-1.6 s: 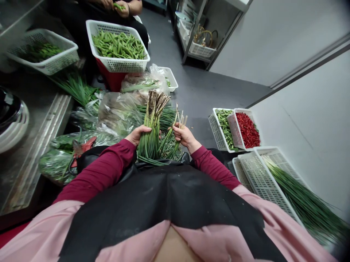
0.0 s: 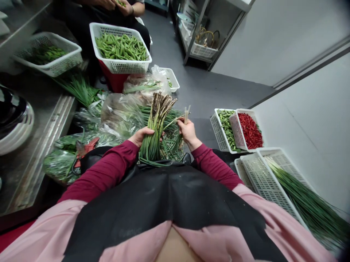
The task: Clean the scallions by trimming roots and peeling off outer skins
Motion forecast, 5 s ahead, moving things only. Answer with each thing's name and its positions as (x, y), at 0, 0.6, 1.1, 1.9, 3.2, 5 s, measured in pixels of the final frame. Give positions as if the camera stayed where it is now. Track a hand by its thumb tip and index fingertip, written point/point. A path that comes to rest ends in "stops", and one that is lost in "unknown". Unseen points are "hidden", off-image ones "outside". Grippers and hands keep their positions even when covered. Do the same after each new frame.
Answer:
large bunch of unpeeled scallions with roots: (154, 130) (151, 127) (154, 129) (155, 129) (142, 122) (152, 129)
small bunch of peeled scallions: (183, 130) (201, 123) (180, 126) (194, 125) (208, 128) (204, 125)
left hand: (153, 132)/(164, 129) (150, 131)/(160, 127) (152, 133)/(164, 129) (153, 131)/(165, 131) (141, 120)/(154, 120) (151, 132)/(161, 126)
right hand: (177, 120)/(178, 121) (196, 117)/(198, 115) (173, 114)/(174, 118) (188, 111)/(185, 114) (205, 116)/(205, 117) (197, 115)/(197, 115)

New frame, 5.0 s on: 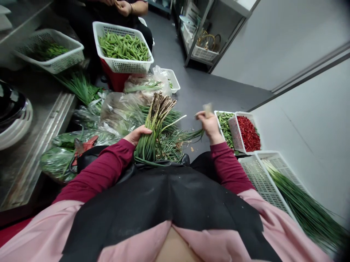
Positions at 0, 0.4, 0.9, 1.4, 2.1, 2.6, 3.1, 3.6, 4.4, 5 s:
small bunch of peeled scallions: (204, 127) (179, 132) (175, 132) (188, 129) (178, 132) (178, 133) (179, 131) (180, 129) (201, 121) (189, 127)
left hand: (151, 132)/(160, 126) (153, 133)/(163, 128) (155, 134)/(165, 129) (154, 135)/(163, 130) (158, 136)/(165, 130) (158, 135)/(166, 130) (151, 127)/(158, 126) (155, 132)/(163, 128) stops
right hand: (197, 116)/(197, 116) (170, 122)/(171, 123) (165, 127)/(168, 128) (188, 116)/(190, 119) (167, 125)/(169, 126) (172, 125)/(173, 123) unknown

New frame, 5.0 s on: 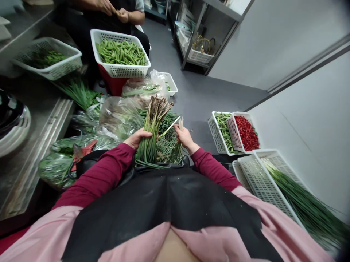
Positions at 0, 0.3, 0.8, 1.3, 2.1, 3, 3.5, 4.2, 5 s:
small bunch of peeled scallions: (187, 129) (180, 132) (175, 136) (177, 139) (176, 141) (181, 138) (184, 137) (189, 136) (195, 132)
left hand: (152, 135)/(159, 132) (154, 136)/(161, 134) (152, 136)/(163, 131) (153, 137)/(164, 133) (152, 139)/(163, 134) (153, 139)/(163, 134) (150, 139)/(160, 134) (153, 144)/(163, 137) (146, 136)/(155, 131)

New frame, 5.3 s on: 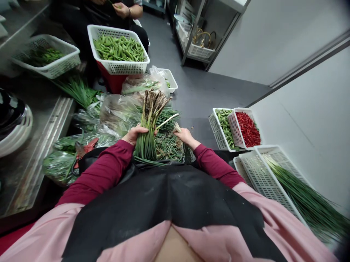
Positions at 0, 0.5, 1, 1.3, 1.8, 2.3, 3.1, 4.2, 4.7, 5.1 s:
large bunch of unpeeled scallions with roots: (148, 127) (153, 129) (155, 130) (153, 129) (151, 128) (155, 130) (155, 130) (155, 131) (151, 131) (152, 129)
small bunch of peeled scallions: (183, 139) (176, 131) (177, 132) (176, 134) (180, 135) (176, 136) (177, 136) (183, 133) (214, 124) (181, 137)
left hand: (147, 130)/(157, 126) (151, 133)/(162, 130) (153, 133)/(165, 131) (151, 133)/(161, 130) (152, 130)/(163, 128) (154, 135)/(163, 130) (154, 135)/(165, 130) (155, 136)/(162, 130) stops
right hand: (174, 133)/(174, 134) (170, 121)/(170, 124) (171, 121)/(172, 124) (168, 128)/(172, 130) (173, 127)/(176, 129) (167, 128)/(171, 130) (169, 129)/(172, 132) (177, 126)/(178, 127) (211, 110)/(211, 111) (174, 131)/(174, 129)

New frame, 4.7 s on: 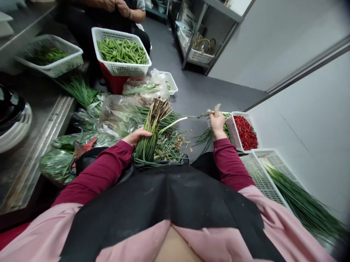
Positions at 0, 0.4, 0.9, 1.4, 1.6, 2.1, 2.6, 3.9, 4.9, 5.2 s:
small bunch of peeled scallions: (212, 126) (180, 138) (199, 132) (192, 131) (192, 131) (209, 125) (186, 138) (176, 139) (187, 140) (178, 135)
right hand: (210, 112)/(209, 113) (173, 132)/(173, 130) (198, 118)/(199, 121) (186, 121)/(184, 119) (186, 120)/(187, 126) (205, 114)/(205, 118) (179, 128)/(179, 131) (167, 132)/(170, 133) (177, 137)/(180, 135) (173, 122)/(172, 125)

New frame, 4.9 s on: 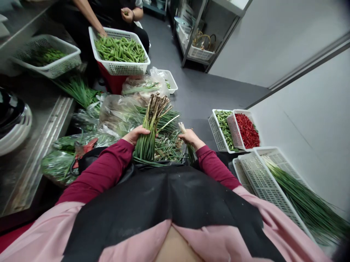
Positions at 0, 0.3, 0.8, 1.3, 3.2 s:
small bunch of peeled scallions: (187, 140) (178, 135) (177, 133) (176, 137) hidden
right hand: (177, 137)/(180, 135) (173, 122)/(172, 125) (168, 127)/(170, 127) (167, 131)/(172, 131) unknown

